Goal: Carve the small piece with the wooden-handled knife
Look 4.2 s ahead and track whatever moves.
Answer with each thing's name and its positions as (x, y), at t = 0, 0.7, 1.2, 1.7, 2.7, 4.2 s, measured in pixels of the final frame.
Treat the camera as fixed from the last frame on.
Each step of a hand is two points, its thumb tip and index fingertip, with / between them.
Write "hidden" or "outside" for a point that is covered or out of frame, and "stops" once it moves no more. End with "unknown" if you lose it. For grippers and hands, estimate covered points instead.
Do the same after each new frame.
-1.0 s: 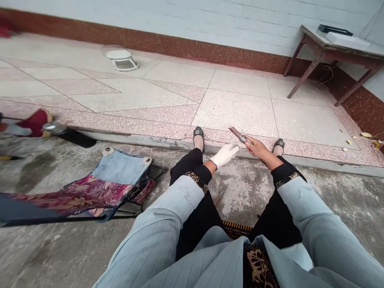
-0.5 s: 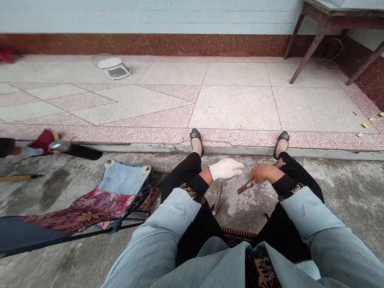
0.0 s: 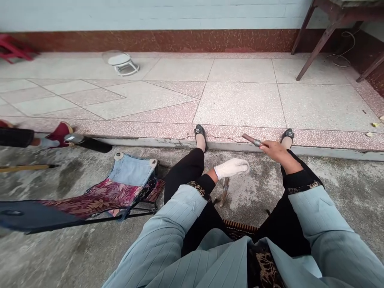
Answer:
straight wooden stick wound with grey line: (258, 143) (263, 138) (253, 178) (260, 139) (257, 145) hidden
curved wooden stick: (225, 192) (225, 193) (224, 193) (226, 191) (229, 186) (234, 177)
left hand: (250, 168)/(247, 173) (246, 163)/(244, 168) (244, 166)/(241, 169) (249, 165)/(245, 170) (248, 165)/(245, 165) (241, 154)/(239, 158)
right hand: (260, 148)/(260, 150) (262, 143)/(263, 146) (257, 178)/(257, 178) (259, 143)/(261, 146) (258, 150)/(258, 151) unknown

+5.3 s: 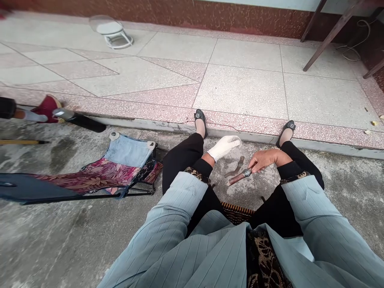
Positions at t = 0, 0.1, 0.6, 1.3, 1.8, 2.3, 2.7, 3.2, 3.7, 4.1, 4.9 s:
straight wooden stick wound with grey line: (247, 173) (248, 170) (260, 132) (259, 131) (257, 138) (246, 166) (260, 125) (256, 156) (248, 152) (265, 127) (263, 127)
curved wooden stick: (237, 167) (237, 165) (230, 171) (231, 167) (234, 170) (236, 163) (229, 169) (235, 174) (229, 171) (231, 169) (232, 166)
left hand: (242, 143)/(240, 147) (241, 143)/(239, 146) (249, 152)/(244, 157) (244, 146)/(240, 150) (250, 157)/(244, 162) (244, 145)/(240, 149) (244, 150)/(241, 154) (248, 155)/(243, 157) (242, 146)/(238, 150) (250, 155)/(245, 160) (246, 147)/(245, 152)
right hand: (252, 175)/(252, 175) (253, 172)/(250, 172) (261, 136)/(261, 138) (261, 137)/(260, 141) (259, 141)/(260, 143) (250, 168)/(250, 169) (258, 130)/(260, 134) (258, 157)/(262, 159) (251, 156)/(254, 157) (263, 130)/(265, 133) (260, 135)/(261, 138)

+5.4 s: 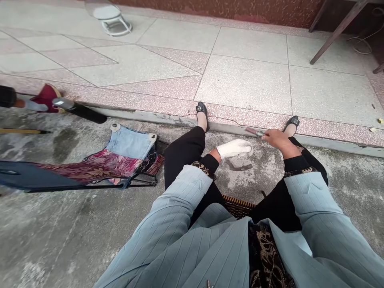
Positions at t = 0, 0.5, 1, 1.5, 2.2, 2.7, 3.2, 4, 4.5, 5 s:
straight wooden stick wound with grey line: (260, 134) (263, 155) (268, 124) (270, 118) (261, 122) (255, 129) (254, 130) (248, 135) (251, 130) (254, 130)
curved wooden stick: (239, 168) (230, 169) (233, 171) (238, 169) (232, 169) (235, 168) (238, 165) (234, 166) stops
left hand: (255, 149)/(251, 155) (252, 146)/(249, 154) (248, 139)/(251, 143) (250, 139)/(250, 139) (250, 140)/(251, 141) (250, 140)/(251, 139) (249, 139)/(248, 137) (246, 142)/(246, 141) (247, 141)/(246, 142) (250, 142)/(251, 142)
right hand: (262, 139)/(264, 141) (266, 160)/(271, 160) (270, 128)/(270, 132) (271, 122)/(270, 125) (254, 132)/(255, 127) (253, 136)/(258, 134) (250, 141)/(251, 136) (248, 140)/(248, 136) (249, 136)/(253, 135) (250, 138)/(252, 134)

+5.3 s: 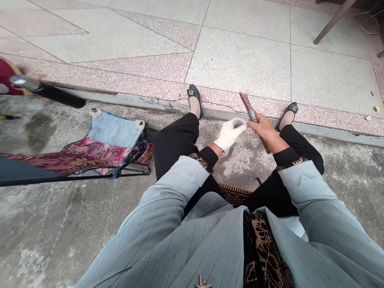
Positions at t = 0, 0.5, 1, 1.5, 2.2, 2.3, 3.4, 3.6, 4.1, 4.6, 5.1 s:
straight wooden stick wound with grey line: (253, 116) (249, 120) (251, 120) (252, 118) (257, 116) (259, 117) (256, 119) (255, 120) (257, 119) (252, 126) (255, 125)
left hand: (245, 127)/(245, 125) (247, 125)/(246, 125) (247, 125)/(245, 124) (246, 124)/(243, 122) (246, 128)/(247, 123) (245, 128)/(247, 122) (249, 126)/(247, 129) (250, 129)/(249, 133) (250, 133)/(250, 135) (248, 139)/(247, 141) (247, 129)/(245, 133)
right hand: (247, 123)/(250, 121) (249, 126)/(256, 126) (247, 125)/(255, 126) (246, 122)/(254, 125) (250, 124)/(254, 123) (250, 124)/(253, 124) (248, 123)/(251, 124) (248, 124)/(251, 125) (250, 125)/(252, 125) (250, 132)/(256, 132) (250, 130)/(257, 130)

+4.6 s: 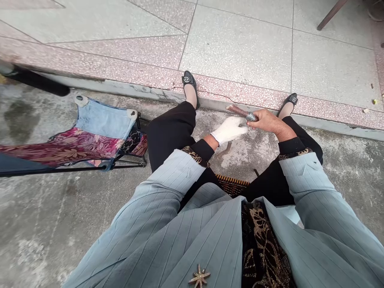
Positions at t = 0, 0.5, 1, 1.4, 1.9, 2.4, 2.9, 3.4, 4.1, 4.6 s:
straight wooden stick wound with grey line: (250, 117) (253, 117) (254, 114) (254, 112) (255, 111) (262, 104) (269, 104) (247, 138) (256, 118) (255, 145)
left hand: (246, 130)/(245, 132) (245, 121)/(243, 124) (246, 121)/(246, 125) (246, 119)/(239, 121) (247, 116)/(246, 119) (244, 120)/(245, 121) (231, 120)/(233, 122) (234, 129)/(232, 128) (246, 128)/(246, 131) (247, 139)/(246, 138)
right hand: (247, 124)/(254, 124) (248, 122)/(255, 122) (249, 116)/(250, 117) (248, 116)/(253, 117) (248, 114)/(255, 116) (251, 110)/(252, 111) (267, 102)/(266, 108) (246, 139)/(253, 136) (258, 119)/(258, 126) (259, 146)/(262, 146)

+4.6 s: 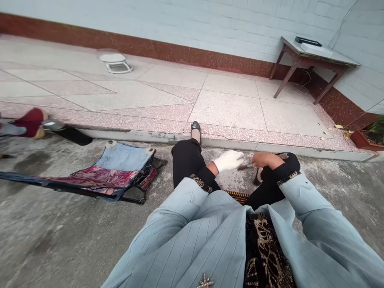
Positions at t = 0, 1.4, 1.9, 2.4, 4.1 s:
straight wooden stick wound with grey line: (248, 166) (245, 140) (252, 133) (251, 132) (250, 144)
right hand: (252, 166)/(254, 166) (248, 142)/(246, 145) (254, 135)/(253, 138) (253, 134)/(250, 138) (251, 144)/(249, 147)

